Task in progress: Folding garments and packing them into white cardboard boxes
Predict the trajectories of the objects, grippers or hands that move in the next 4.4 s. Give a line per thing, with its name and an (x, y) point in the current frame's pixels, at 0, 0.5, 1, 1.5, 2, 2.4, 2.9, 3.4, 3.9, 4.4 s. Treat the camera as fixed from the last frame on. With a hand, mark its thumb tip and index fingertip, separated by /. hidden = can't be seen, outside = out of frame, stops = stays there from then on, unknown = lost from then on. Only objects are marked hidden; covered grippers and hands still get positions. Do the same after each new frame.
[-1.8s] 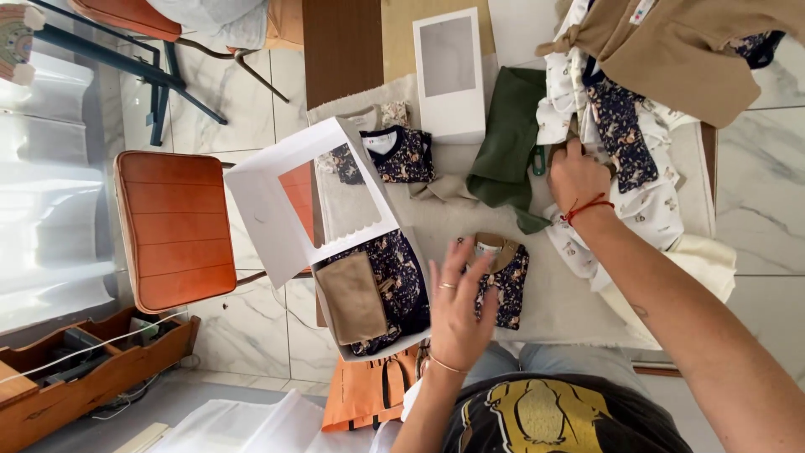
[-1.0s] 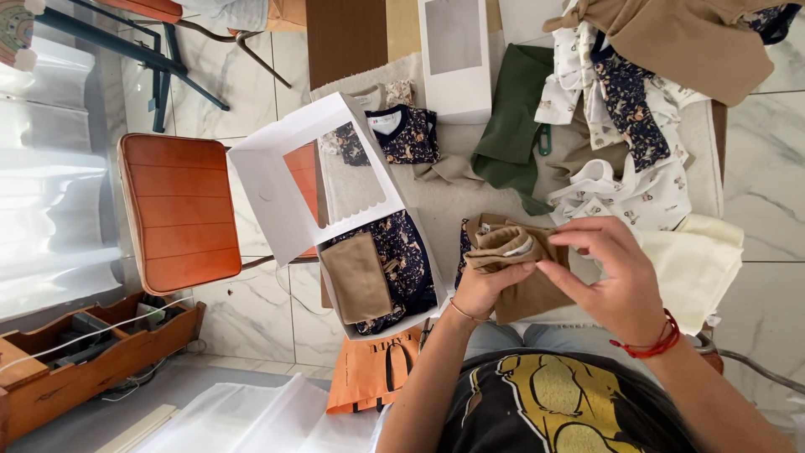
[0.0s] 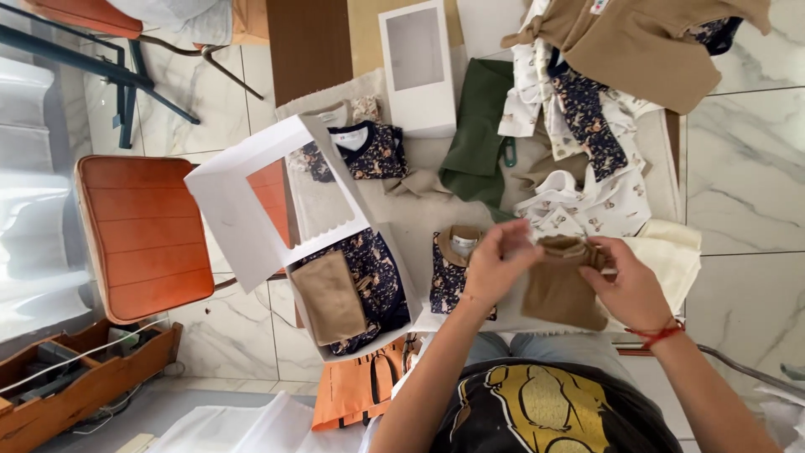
tan baby pants with white label: hidden hidden hidden hidden (546, 127) (549, 126) (502, 219) (459, 283) (442, 305) (349, 306)
loose navy floral garment: (589, 123) (589, 123) (589, 123) (599, 105) (583, 85) (586, 75) (601, 126) (601, 126) (601, 126) hidden
white printed baby garment: (525, 96) (525, 96) (525, 96) (544, 86) (538, 77) (542, 72) (539, 89) stops
left hand: (543, 251)/(528, 225) (545, 144)/(524, 147) (545, 138)/(525, 144) (617, 157)/(609, 115) (552, 135)/(550, 143) (541, 130)/(545, 131) (472, 266)/(445, 236) (474, 287)/(456, 290) (447, 349)/(381, 267) (345, 313)/(326, 293)
right hand: (580, 268)/(590, 237) (602, 96)/(605, 87) (575, 66)/(599, 2) (564, 76)/(598, 7) (573, 89)/(585, 22) (592, 88)/(587, 41) (532, 221)/(542, 183) (488, 290)/(476, 255) (473, 321)/(476, 271) (342, 278)/(333, 251)

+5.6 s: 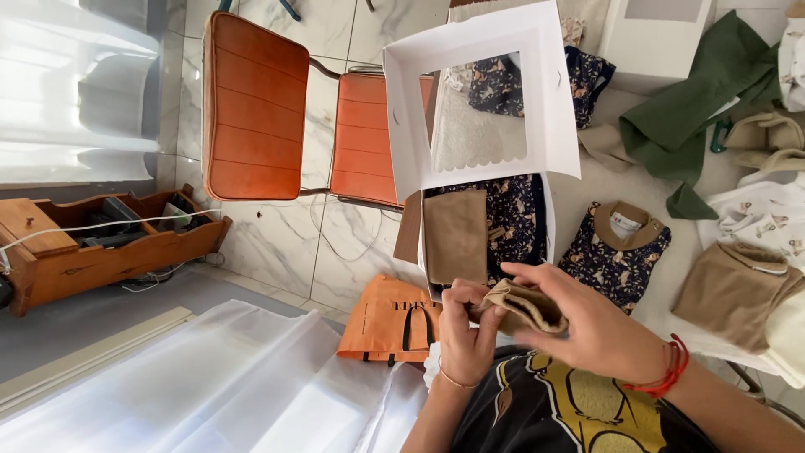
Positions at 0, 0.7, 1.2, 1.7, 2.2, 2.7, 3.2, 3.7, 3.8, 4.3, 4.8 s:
white cardboard box with scalloped window lid: (484, 182) (484, 182) (484, 182) (484, 182) (484, 182) (484, 182) (484, 182) (484, 182) (477, 185) (495, 259) (483, 247)
tan baby pants with white label: (526, 308) (503, 242) (499, 232) (565, 223) (565, 223) (565, 223) (565, 223) (565, 223) (565, 223) hidden hidden
small folded tan cloth: (455, 235) (455, 235) (446, 225) (442, 232) (445, 245) (507, 234) hidden hidden hidden hidden hidden
navy floral top with tan collar: (614, 255) (614, 255) (614, 255) (610, 257) (616, 257) (672, 268) (490, 237) (512, 240) (512, 240) (512, 240) (499, 247)
left hand: (498, 304)/(481, 303) (460, 277)/(466, 252) (455, 266)/(460, 253) (412, 252)/(421, 242) (436, 247)/(416, 260) (488, 242)/(479, 218) (447, 242)/(452, 216) (403, 190)/(384, 194) (422, 145)/(397, 121) (449, 289)/(429, 236) (442, 305)/(430, 260)
right hand: (513, 342)/(501, 268) (492, 208)/(482, 183) (513, 275)/(509, 221) (626, 255)/(661, 256) (623, 249)/(643, 251) (688, 266)/(696, 236) (491, 230)/(520, 196) (593, 191)/(621, 187) (568, 159)/(615, 107) (585, 287)/(599, 273) (562, 311)/(564, 283)

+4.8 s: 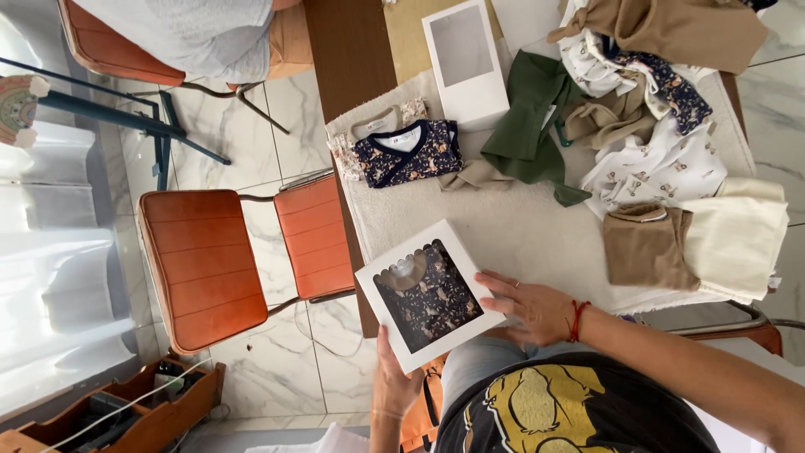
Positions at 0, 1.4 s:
white cardboard box with scalloped window lid: (428, 297) outside
left hand: (413, 365)/(380, 329) (790, 390)/(780, 328)
right hand: (505, 326)/(482, 303) outside

